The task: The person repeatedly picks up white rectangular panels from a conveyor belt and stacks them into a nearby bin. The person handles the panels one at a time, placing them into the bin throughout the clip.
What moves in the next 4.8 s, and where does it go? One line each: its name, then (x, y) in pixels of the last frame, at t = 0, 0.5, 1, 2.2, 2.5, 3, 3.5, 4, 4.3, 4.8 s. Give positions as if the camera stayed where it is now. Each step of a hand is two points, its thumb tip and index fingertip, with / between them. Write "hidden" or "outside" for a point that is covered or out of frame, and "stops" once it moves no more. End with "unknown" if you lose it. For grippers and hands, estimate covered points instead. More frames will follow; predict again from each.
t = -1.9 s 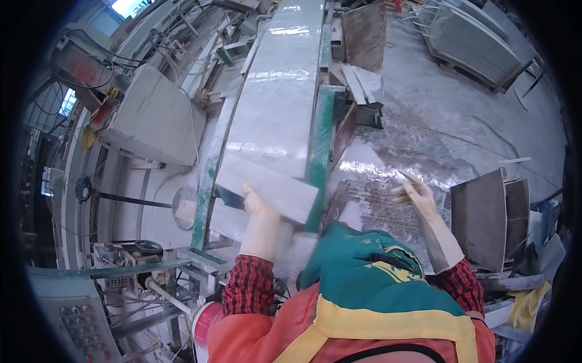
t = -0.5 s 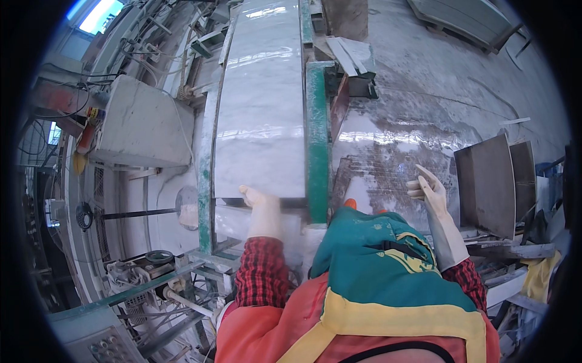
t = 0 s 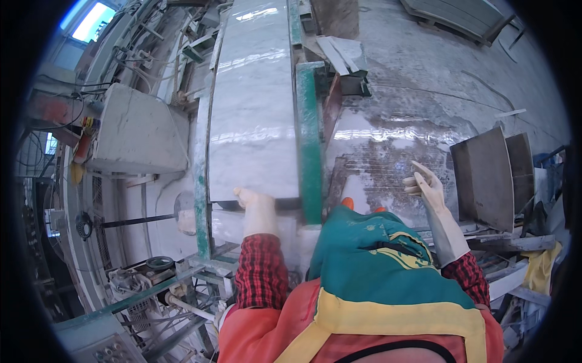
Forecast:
white rectangular marble tile: (255, 183) (252, 182) (246, 179) (251, 173) (253, 171) (253, 171) (251, 170) (251, 161) stops
white rectangular marble tile: hidden (507, 281) (507, 281) (504, 281) (504, 283) (508, 280) (469, 198) (431, 147) (437, 162) (443, 168)
left hand: (267, 189)/(256, 190) (255, 183)/(248, 186) (245, 185)/(239, 182) (250, 184)/(253, 152) (251, 184)/(254, 151) (256, 183)/(254, 151) (260, 168)/(255, 147) (405, 139)/(399, 129) (393, 131)/(397, 125) (394, 134)/(396, 134)
right hand: (417, 173)/(413, 162) (421, 178)/(417, 167) (477, 227)/(482, 220) (477, 285)/(484, 293) (475, 285)/(481, 291) (491, 273)/(496, 278) (456, 203)/(454, 192) (407, 190)/(420, 162) (427, 184)/(438, 154) (442, 93)/(452, 78)

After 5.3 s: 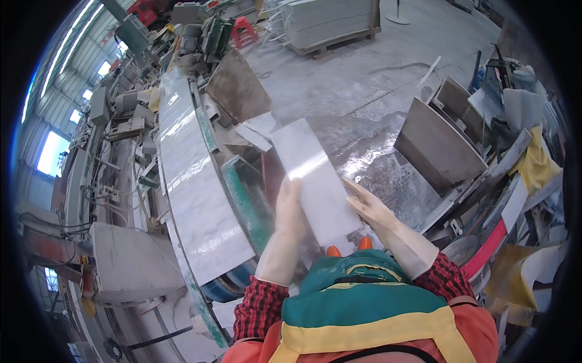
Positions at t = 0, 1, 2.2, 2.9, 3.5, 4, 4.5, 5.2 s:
white rectangular marble tile: (316, 183) (341, 161) (240, 279) (235, 273) (234, 272) (229, 271) (231, 271) (229, 254)
left hand: (300, 180)/(303, 170) (339, 227)/(341, 207) (227, 286)/(234, 278) (224, 279)/(232, 275) (224, 279)/(230, 274) (218, 278)/(228, 279) (219, 276)/(228, 282) (214, 245)/(219, 248)
right hand: (345, 206)/(341, 185) (354, 174)/(349, 160) (340, 197)/(334, 189) (335, 202)/(330, 194) (332, 203)/(327, 196) (324, 204)/(320, 197) (329, 205)/(325, 198) (484, 219)/(501, 219)

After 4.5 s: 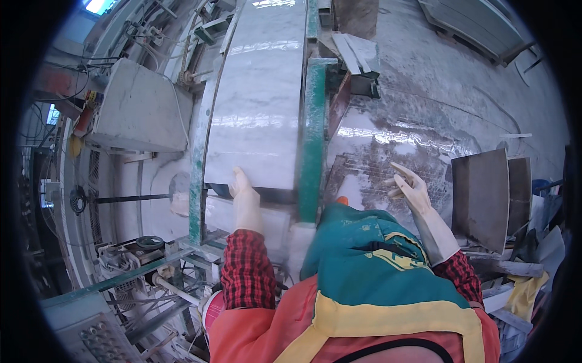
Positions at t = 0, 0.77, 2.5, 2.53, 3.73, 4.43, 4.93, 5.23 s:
white rectangular marble tile: (250, 171) (258, 152) (252, 150) stops
white rectangular marble tile: hidden (487, 302) (433, 176) (430, 176) (444, 196) (363, 148) (249, 186) (250, 184)
left hand: (233, 168)/(236, 178) (249, 134)/(251, 139) (424, 155)/(430, 158) (422, 156)/(429, 159) (452, 120)/(441, 103) (338, 134)/(352, 128) (229, 184)/(242, 177) (230, 185)/(242, 180)
right hand: (397, 176)/(393, 164) (473, 289)/(480, 301) (455, 178)/(475, 149) (459, 165)/(475, 138) (457, 219)/(456, 197) (393, 172)/(394, 141) (402, 174)/(395, 158) (414, 179)/(410, 166)

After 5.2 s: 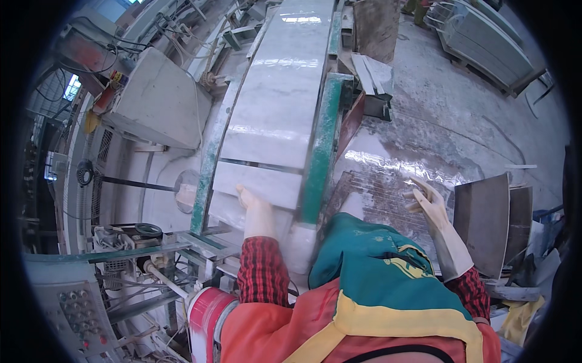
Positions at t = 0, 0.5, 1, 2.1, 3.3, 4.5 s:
white rectangular marble tile: (257, 184) (259, 182) (259, 178) (260, 170) (260, 166) (262, 159)
left hand: (238, 183)/(250, 180) (243, 177)/(253, 172) (246, 170)/(253, 172) (281, 155)/(255, 147) (283, 151)/(257, 142) (287, 138)/(266, 129)
right hand: (416, 190)/(412, 178) (411, 192)/(408, 181) (405, 193)/(403, 181) (478, 296)/(486, 295) (453, 322)/(462, 332) (476, 303)/(476, 301)

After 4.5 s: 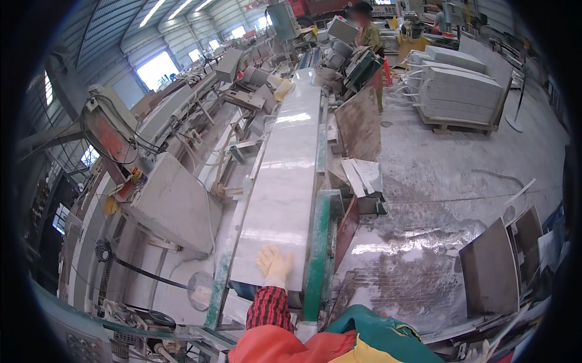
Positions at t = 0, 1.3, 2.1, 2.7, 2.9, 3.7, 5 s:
white rectangular marble tile: hidden (395, 253) (389, 251) (414, 267) (410, 274) (419, 248) (263, 294)
left hand: (289, 251)/(270, 244) (382, 246)/(389, 242) (377, 245)/(382, 244) (409, 253)/(408, 236) (402, 224)/(397, 208) (385, 285)/(394, 272) (248, 292)/(254, 289)
right hand: (489, 345)/(492, 343) (409, 266)/(423, 234) (399, 298)/(409, 272) (420, 285)/(420, 269) (419, 292)/(419, 276) (420, 265)/(424, 253) (448, 306)/(450, 301)

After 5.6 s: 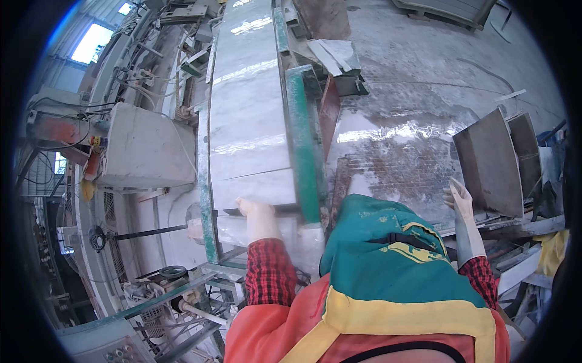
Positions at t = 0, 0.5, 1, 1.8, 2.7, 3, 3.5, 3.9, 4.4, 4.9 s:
white rectangular marble tile: (254, 190) (254, 189) (259, 180) hidden hidden hidden (258, 176) stops
white rectangular marble tile: (518, 270) (518, 270) (518, 270) (521, 282) (524, 285) (541, 236) (413, 125) (375, 132) (393, 137) (390, 124)
left hand: (267, 202)/(258, 201) (266, 197)/(254, 201) (261, 199)/(255, 189) (362, 118)/(350, 115) (340, 111)/(331, 106) (324, 108)/(316, 102) (400, 128)/(391, 119) (347, 129)/(355, 125) (371, 131)/(380, 130) (364, 116)/(370, 117)
right hand: (452, 186)/(451, 179) (454, 188)/(454, 180) (452, 202)/(454, 193) (486, 270)/(499, 284) (499, 281)/(507, 284) (497, 242)/(508, 235) (403, 180)/(410, 145) (396, 172)/(392, 140) (402, 63)/(404, 37) (404, 186)/(403, 146)

